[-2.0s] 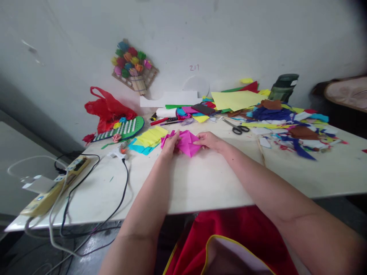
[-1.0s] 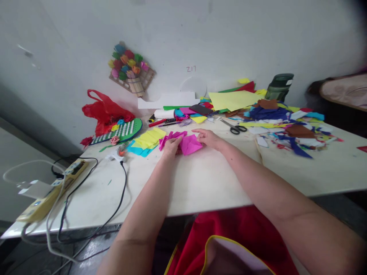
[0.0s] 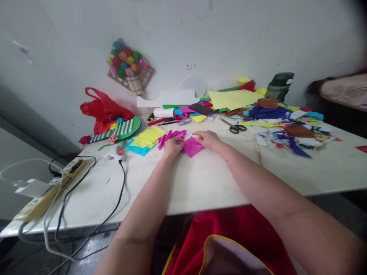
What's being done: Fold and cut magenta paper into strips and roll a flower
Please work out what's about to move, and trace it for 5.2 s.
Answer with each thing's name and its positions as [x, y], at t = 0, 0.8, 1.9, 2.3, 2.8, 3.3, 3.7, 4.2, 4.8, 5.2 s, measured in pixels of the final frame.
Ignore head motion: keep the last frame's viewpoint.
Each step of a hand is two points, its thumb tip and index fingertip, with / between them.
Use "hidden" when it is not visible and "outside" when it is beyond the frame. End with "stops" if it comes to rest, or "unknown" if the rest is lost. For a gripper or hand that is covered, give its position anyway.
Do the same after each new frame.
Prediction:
left hand: [184, 143]/[184, 142] [186, 144]/[187, 142] [190, 150]/[193, 148] [190, 151]/[193, 148] [191, 151]/[194, 148] [191, 151]/[194, 145] [189, 150]/[195, 144] [187, 150]/[194, 142] [185, 149]/[194, 144] [186, 148]/[194, 146]
right hand: [197, 140]/[192, 135] [196, 146]/[194, 146] [199, 147]/[197, 147] [197, 145]/[197, 147] [200, 143]/[198, 144] [202, 146]/[201, 147] stops

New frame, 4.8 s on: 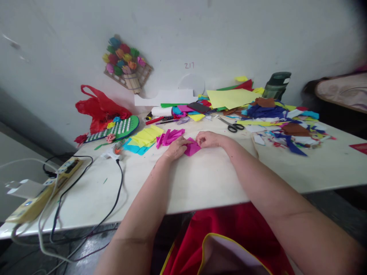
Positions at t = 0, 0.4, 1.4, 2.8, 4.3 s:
right hand: [203, 147]/[200, 148] [203, 146]/[200, 148] [196, 143]/[195, 142] [195, 137]/[191, 134] unknown

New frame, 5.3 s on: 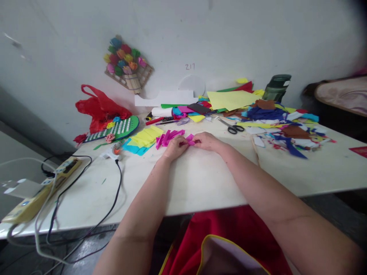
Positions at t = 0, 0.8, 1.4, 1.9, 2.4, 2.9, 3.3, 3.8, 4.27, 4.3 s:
left hand: [187, 145]/[188, 145] [185, 144]/[187, 141] [185, 145]/[186, 142] [179, 144]/[182, 140] [203, 152]/[195, 139] [204, 155]/[196, 143] [205, 155]/[195, 143] [203, 153]/[196, 142] [192, 145]/[192, 145] [192, 146]/[192, 145]
right hand: [194, 145]/[194, 146] [196, 143]/[189, 135] [196, 144]/[188, 138] [193, 145]/[190, 146] [195, 144]/[193, 147] [199, 139]/[195, 134] [196, 145]/[194, 134] [200, 138]/[199, 138] [198, 141]/[199, 141] [198, 141]/[199, 141]

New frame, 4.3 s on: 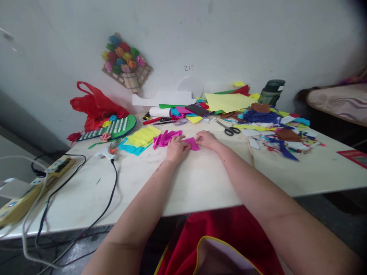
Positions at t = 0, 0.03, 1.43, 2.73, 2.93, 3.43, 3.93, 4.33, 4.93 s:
left hand: [190, 146]/[190, 146] [189, 146]/[189, 146] [184, 143]/[180, 138] [188, 147]/[183, 147] [188, 148]/[182, 146] [187, 147]/[184, 143] [186, 147]/[184, 145] [185, 147]/[185, 146] [181, 148]/[186, 147]
right hand: [196, 142]/[196, 142] [196, 142]/[196, 142] [191, 151]/[188, 150] [191, 141]/[190, 141] [192, 145]/[191, 144] [193, 146]/[192, 145] [193, 145]/[190, 144] [193, 146]/[189, 146] [194, 148]/[189, 149]

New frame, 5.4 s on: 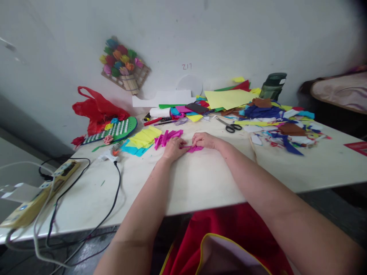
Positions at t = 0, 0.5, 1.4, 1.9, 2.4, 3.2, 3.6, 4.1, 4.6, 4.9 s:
left hand: [190, 147]/[186, 145] [189, 148]/[186, 145] [179, 133]/[184, 141] [183, 142]/[186, 140] [180, 138]/[185, 137] [182, 140]/[183, 140] [181, 138]/[181, 141] [183, 141]/[183, 137] [183, 140]/[183, 142] [183, 140]/[183, 142]
right hand: [197, 144]/[193, 148] [193, 145]/[192, 145] [190, 144]/[193, 145] [190, 142]/[193, 143] [189, 143]/[191, 144] stops

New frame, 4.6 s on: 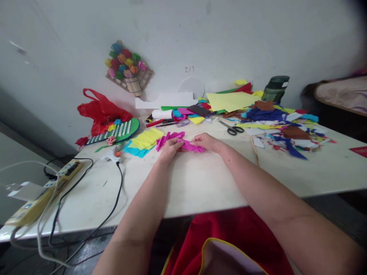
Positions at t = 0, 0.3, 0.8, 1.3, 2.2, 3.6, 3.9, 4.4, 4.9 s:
magenta crepe paper square: [192, 147] [191, 147] [190, 142] [186, 143] [185, 137] [184, 140] [184, 140] [185, 141] [188, 146]
right hand: [189, 145]/[190, 146] [189, 145]/[190, 147] [189, 140]/[192, 142] [187, 141]/[188, 145] [188, 132]/[190, 140] [188, 142]/[189, 147] [185, 141]/[190, 146] [185, 144]/[191, 147] [186, 147]/[191, 150]

